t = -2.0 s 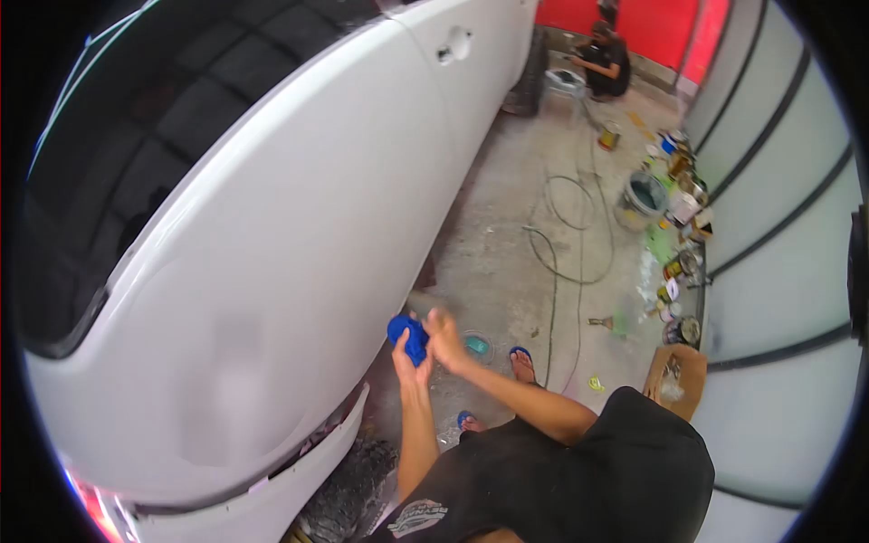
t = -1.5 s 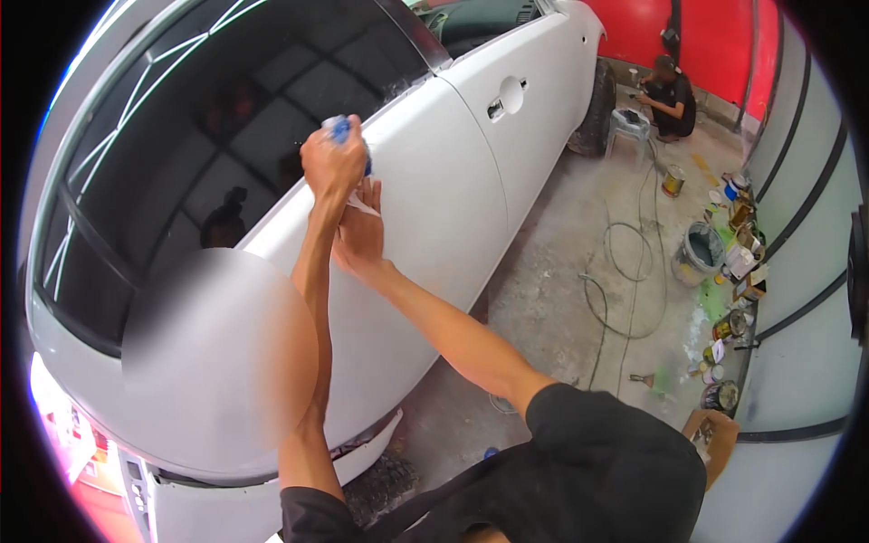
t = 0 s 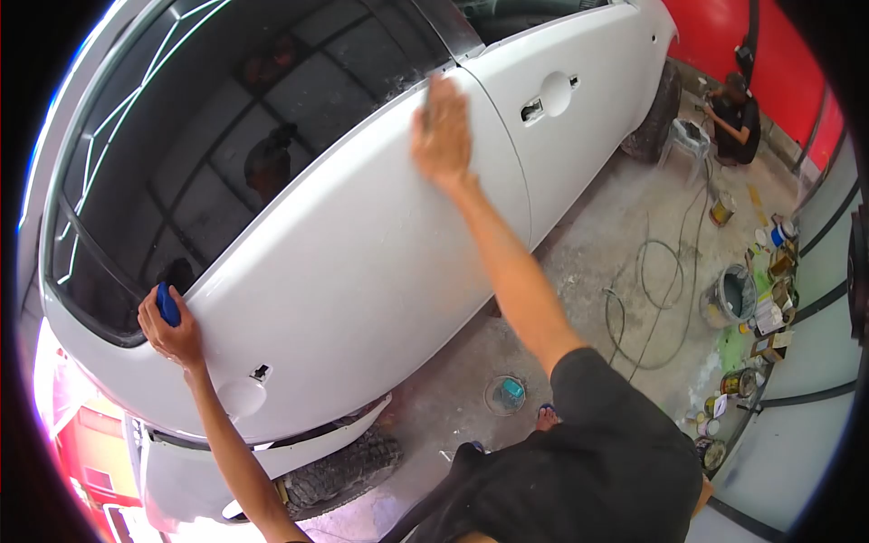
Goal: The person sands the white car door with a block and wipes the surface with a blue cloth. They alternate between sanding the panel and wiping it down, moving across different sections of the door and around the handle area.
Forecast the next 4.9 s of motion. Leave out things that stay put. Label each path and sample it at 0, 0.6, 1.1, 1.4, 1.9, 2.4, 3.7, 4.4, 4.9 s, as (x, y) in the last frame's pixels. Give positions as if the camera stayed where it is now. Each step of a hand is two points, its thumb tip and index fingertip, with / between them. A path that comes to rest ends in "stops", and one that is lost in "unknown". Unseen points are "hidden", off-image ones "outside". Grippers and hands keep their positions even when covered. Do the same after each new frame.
blue cloth: (167, 304) (168, 305) (167, 304) (168, 303) (188, 270) (147, 283) (142, 348) (164, 330) (135, 371)
green sanding block: (428, 103) (418, 131) (393, 142) (441, 130) (247, 293) (269, 272) (306, 264) (204, 368) (224, 340)
left hand: (168, 287)/(158, 287) (167, 289)/(157, 288) (167, 287)/(156, 288) (169, 285)/(158, 285) (190, 257)/(186, 261) (152, 279)/(146, 277) (142, 340)/(130, 337) (162, 326)/(163, 333) (135, 359)/(130, 361)
right hand: (412, 112)/(436, 77) (400, 145)/(424, 101) (371, 160)/(403, 119) (415, 138)/(452, 109) (250, 312)/(233, 269) (273, 283)/(260, 243) (290, 273)/(308, 233) (208, 368)/(184, 340) (207, 346)/(232, 321)

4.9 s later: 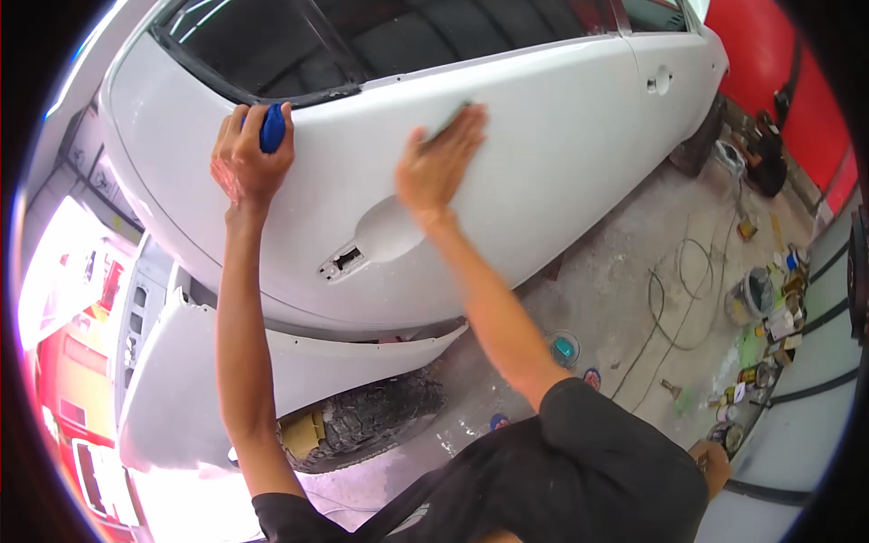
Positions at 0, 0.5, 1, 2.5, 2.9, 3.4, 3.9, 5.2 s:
blue cloth: (272, 128) (274, 157) (257, 216) (302, 191) stops
green sanding block: (447, 126) (306, 213) (497, 112) (573, 64) (562, 63) (506, 92) (589, 62) (593, 68)
left hand: (288, 108)/(274, 111) (280, 145)/(271, 137) (256, 193)/(249, 189) (296, 171)/(290, 162) (296, 175)/(291, 165) (297, 173)/(293, 163) (295, 171)/(287, 162) (301, 173)/(283, 164)
right hand: (417, 127)/(473, 108) (329, 199)/(359, 141) (472, 118)/(512, 90) (559, 62)/(581, 45) (549, 65)/(565, 48) (494, 103)/(510, 68) (579, 61)/(598, 46) (591, 69)/(607, 50)

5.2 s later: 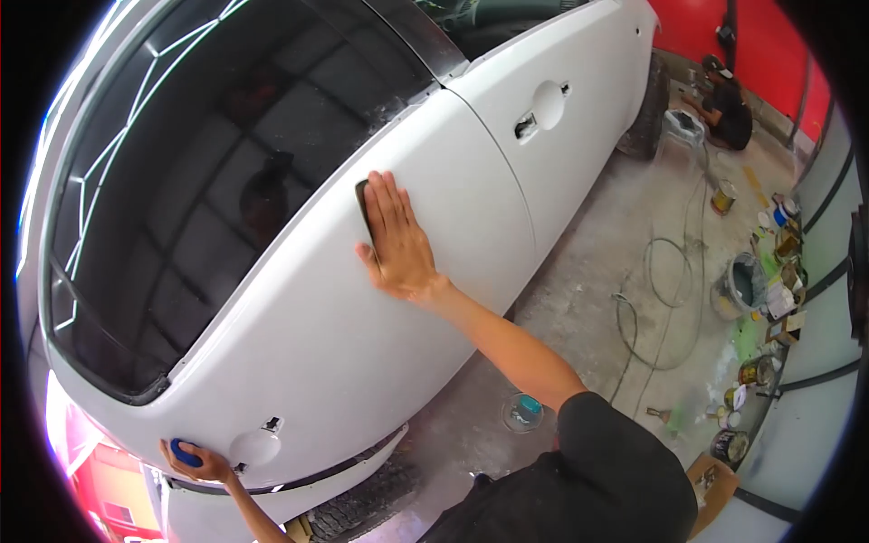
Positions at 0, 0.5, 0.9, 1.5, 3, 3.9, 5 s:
blue cloth: (186, 453) (186, 453) (186, 457) (207, 474) (171, 337) (203, 448) (191, 440)
green sanding block: (367, 214) (409, 158) (185, 442) (199, 431) (240, 378) (349, 352) (450, 251)
left hand: (178, 445)/(166, 441) (180, 444)/(169, 441) (182, 448)/(170, 446) (207, 467)/(191, 465) (168, 325)/(171, 329) (199, 436)/(197, 433) (181, 423)/(183, 425)
right hand: (365, 218)/(387, 161) (386, 169)/(413, 126) (206, 451)/(172, 421) (216, 444)/(184, 420) (242, 394)/(239, 357) (339, 357)/(352, 317) (431, 257)/(466, 222)

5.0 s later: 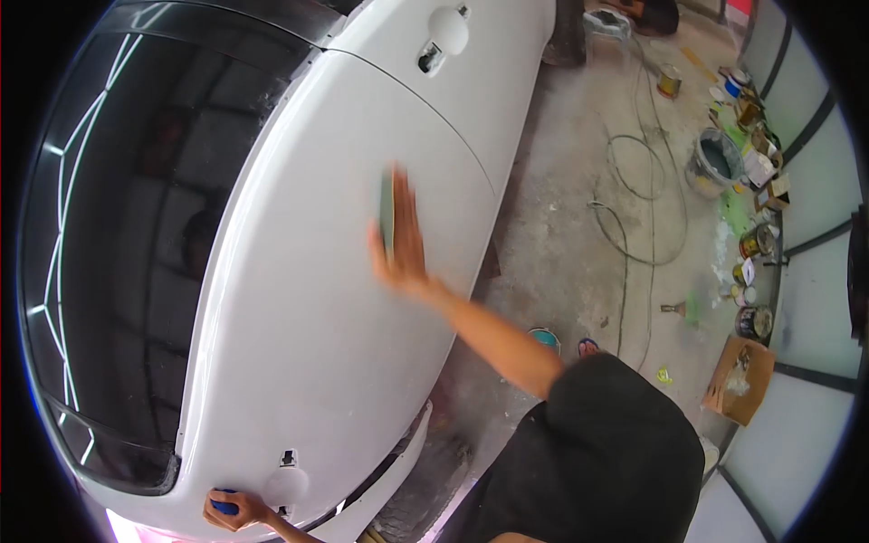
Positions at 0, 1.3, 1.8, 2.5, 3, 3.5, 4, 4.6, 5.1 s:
green sanding block: (388, 213) (316, 187) (324, 112) (332, 106) (356, 156) (357, 97) (418, 141) (395, 121) (456, 188)
right hand: (370, 227)/(394, 176) (308, 221)/(317, 155) (297, 151)/(321, 94) (317, 123)/(333, 72) (344, 173)/(352, 123) (347, 120)/(363, 72) (395, 150)/(422, 115) (378, 136)/(402, 90) (429, 175)/(452, 160)

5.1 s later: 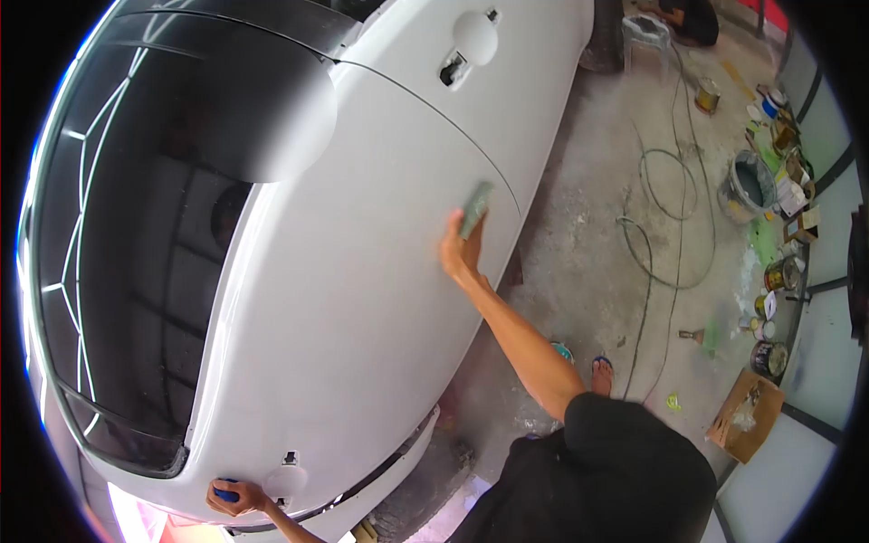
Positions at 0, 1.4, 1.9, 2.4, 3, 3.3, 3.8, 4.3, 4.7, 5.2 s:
blue cloth: (227, 494) hidden (236, 492) (220, 507) (226, 524) (227, 523) (227, 523) (228, 524) (228, 524) (223, 518)
green sanding block: (475, 210) hidden (428, 227) (376, 314) (325, 475) (306, 501) (308, 454) (308, 465) (318, 477) (292, 387)

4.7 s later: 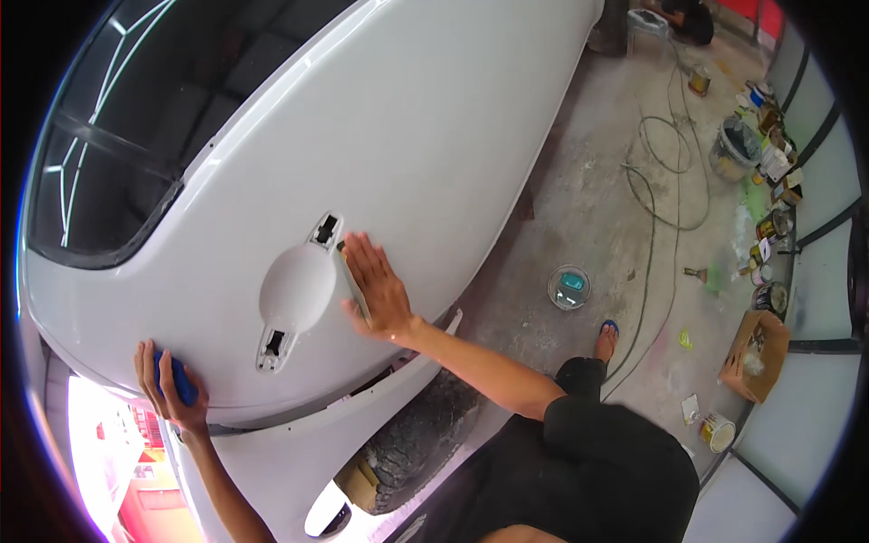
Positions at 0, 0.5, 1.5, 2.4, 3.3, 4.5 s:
blue cloth: (178, 379) (174, 368) (152, 266) (151, 268) (150, 273) (157, 260)
green sanding block: (353, 282) (392, 90) (368, 75) outside (522, 10) (511, 98)
left hand: (173, 365)/(163, 349) (166, 355)/(154, 337) (146, 253)/(139, 232) (144, 254)/(134, 233) (141, 254)/(133, 238) (157, 238)/(148, 224)
right hand: (342, 278)/(353, 224) (373, 109)/(401, 62) (379, 41)/(413, 11) (421, 11)/outside (504, 17)/(517, 17) (483, 112)/(504, 115)

